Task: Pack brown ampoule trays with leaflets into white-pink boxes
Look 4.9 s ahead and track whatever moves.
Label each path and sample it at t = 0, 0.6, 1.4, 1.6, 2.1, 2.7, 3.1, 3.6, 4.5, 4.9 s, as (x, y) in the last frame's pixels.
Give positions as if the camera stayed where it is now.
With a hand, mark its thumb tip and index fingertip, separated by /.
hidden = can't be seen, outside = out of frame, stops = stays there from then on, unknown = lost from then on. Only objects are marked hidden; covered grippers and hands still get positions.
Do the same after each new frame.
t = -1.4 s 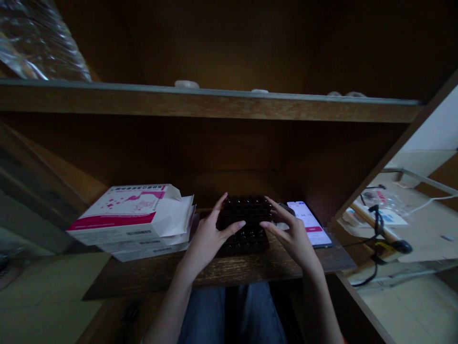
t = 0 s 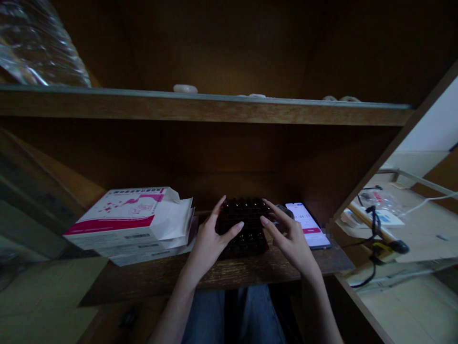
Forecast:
brown ampoule tray stack: (243, 215) (242, 215) (243, 215) (245, 215) (244, 205) (246, 206) (251, 218) (254, 219) (259, 224) (256, 226)
left hand: (240, 222)/(226, 197) (241, 223)/(226, 197) (241, 228)/(226, 198) (242, 230)/(226, 197) (244, 231)/(221, 186) (213, 233)/(218, 192) (228, 250)/(220, 194) (241, 234)/(231, 220) (233, 237)/(235, 197) (236, 235)/(232, 201)
right hand: (263, 220)/(264, 201) (266, 215)/(262, 202) (260, 227)/(265, 203) (262, 229)/(267, 205) (264, 221)/(271, 197) (277, 229)/(275, 202) (274, 236)/(281, 203) (274, 218)/(276, 213) (282, 207)/(267, 201) (287, 207)/(267, 191)

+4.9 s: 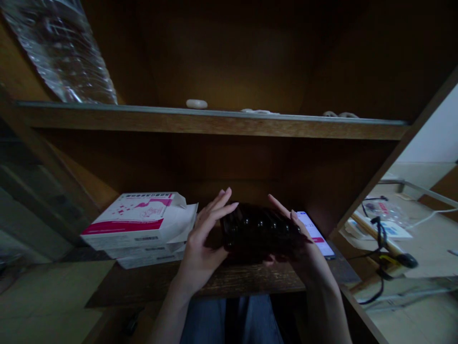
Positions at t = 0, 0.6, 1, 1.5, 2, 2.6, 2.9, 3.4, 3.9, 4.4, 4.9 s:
brown ampoule tray stack: (260, 231) (246, 228) (241, 229) (244, 230) (256, 231) (254, 227) (253, 231) (246, 233) (234, 217) (233, 218) (244, 235)
white folded leaflet: hidden hidden hidden hidden hidden hidden hidden hidden hidden (290, 225) (266, 235)
left hand: (242, 240)/(238, 207) (241, 226)/(229, 214) (231, 226)/(223, 214) (219, 212)/(209, 191) (211, 225)/(221, 201) (217, 219)/(206, 252) (222, 225)/(227, 206) (246, 244)/(240, 221) (232, 212)/(225, 204) (231, 211)/(224, 203) (238, 220)/(237, 220)
right hand: (290, 214)/(271, 198) (269, 228)/(260, 223) (272, 225)/(286, 193) (270, 233)/(269, 207) (262, 245)/(275, 218) (269, 219)/(275, 216) (274, 213)/(266, 207) (280, 211)/(253, 216) (288, 229)/(283, 231) (290, 224)/(288, 225) (274, 226)/(269, 229)

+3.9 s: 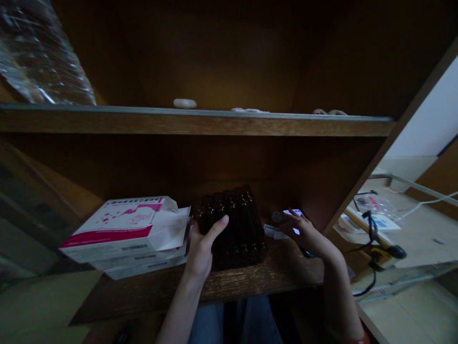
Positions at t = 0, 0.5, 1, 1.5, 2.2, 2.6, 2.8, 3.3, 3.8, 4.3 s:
brown ampoule tray stack: (228, 220) (227, 221) (238, 238) (228, 232) (235, 236) (256, 227) (259, 227) (265, 225) (262, 233) (262, 234)
white folded leaflet: hidden (285, 224) (261, 238) (243, 238) (253, 242) (275, 224) (278, 222) (287, 231) (273, 247) (271, 238)
white-pink medicine box: (126, 226) (126, 226) (126, 226) (126, 226) (126, 226) (126, 226) (136, 229) (163, 250) (169, 247) (181, 247)
left hand: (226, 215)/(219, 207) (224, 214)/(218, 206) (232, 224)/(231, 223) (232, 233)/(218, 218) (239, 244)/(222, 219) (175, 241)/(173, 188) (153, 245)/(162, 201) (205, 261)/(224, 208) (220, 244)/(230, 197) (213, 252)/(244, 210)
right hand: (283, 228)/(279, 230) (286, 223)/(283, 225) (268, 228)/(264, 231) (252, 229)/(250, 224) (238, 248)/(244, 231) (267, 226)/(261, 217) (271, 223)/(264, 216) (271, 231)/(276, 218) (254, 242)/(272, 223) (255, 239)/(265, 219)

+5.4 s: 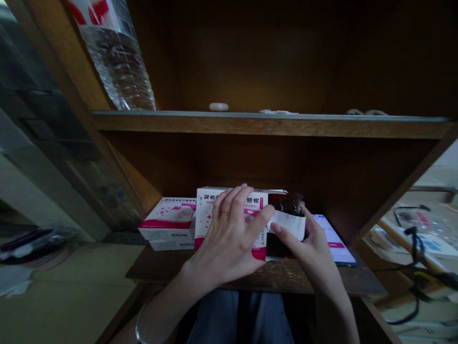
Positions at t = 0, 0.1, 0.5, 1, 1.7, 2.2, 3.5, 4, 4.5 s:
brown ampoule tray stack: (281, 226) (281, 225) (281, 217) (275, 218) hidden hidden hidden hidden hidden
white folded leaflet: (287, 226) (287, 225) (285, 221) (277, 214) (263, 214) hidden hidden hidden hidden
white-pink medicine box: (232, 224) (234, 222) (237, 215) (241, 208) (239, 210) (245, 218) (259, 184) (257, 196) (257, 197)
left hand: (263, 238)/(270, 210) (263, 237)/(270, 209) (258, 231)/(270, 206) (264, 228)/(269, 187) (266, 234)/(262, 190) (268, 241)/(274, 196) (252, 200)/(249, 180) (254, 188)/(256, 193) (261, 198)/(259, 189)
right hand: (271, 221)/(278, 203) (271, 221)/(282, 197) (270, 220)/(294, 188) (285, 216)/(292, 201) (281, 239)/(292, 209) (277, 227)/(284, 200) (277, 185)/(277, 174) (261, 192)/(258, 194) (264, 191)/(258, 185)

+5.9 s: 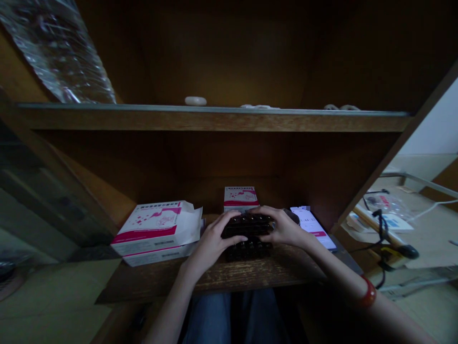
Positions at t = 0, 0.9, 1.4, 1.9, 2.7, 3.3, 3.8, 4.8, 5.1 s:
brown ampoule tray stack: (248, 229) (252, 215) (248, 205) (254, 204) (253, 206) (249, 223) (255, 215) stops
left hand: (246, 237)/(243, 216) (241, 228)/(231, 198) (240, 213)/(233, 196) (246, 224)/(232, 193) (233, 220)/(235, 197) (234, 226)/(242, 210) unknown
right hand: (257, 238)/(248, 216) (263, 226)/(256, 205) (266, 247)/(267, 183) (267, 230)/(265, 199) (269, 220)/(273, 178) (274, 217)/(258, 203) (269, 214)/(264, 194) (283, 226)/(276, 180) (302, 206)/(268, 205)

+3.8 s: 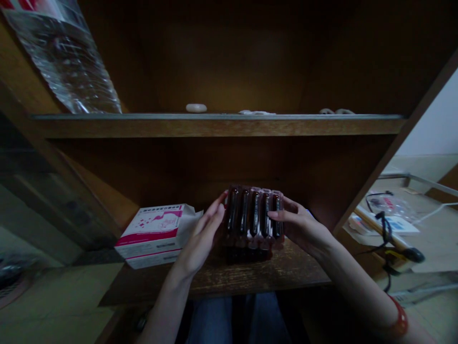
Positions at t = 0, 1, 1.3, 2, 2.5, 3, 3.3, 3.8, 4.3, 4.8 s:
brown ampoule tray stack: (254, 217) (255, 214) (257, 216) (254, 213) (246, 224) (240, 220) (234, 215) (236, 216) (249, 229) (247, 222)
white folded leaflet: hidden hidden hidden hidden hidden (289, 229) (287, 221) (285, 207) (261, 219) (257, 216)
right hand: (268, 216)/(263, 196) (282, 228)/(274, 182) (298, 208)/(266, 207) (260, 235)/(257, 202) (253, 241)/(248, 209) (279, 226)/(279, 229) unknown

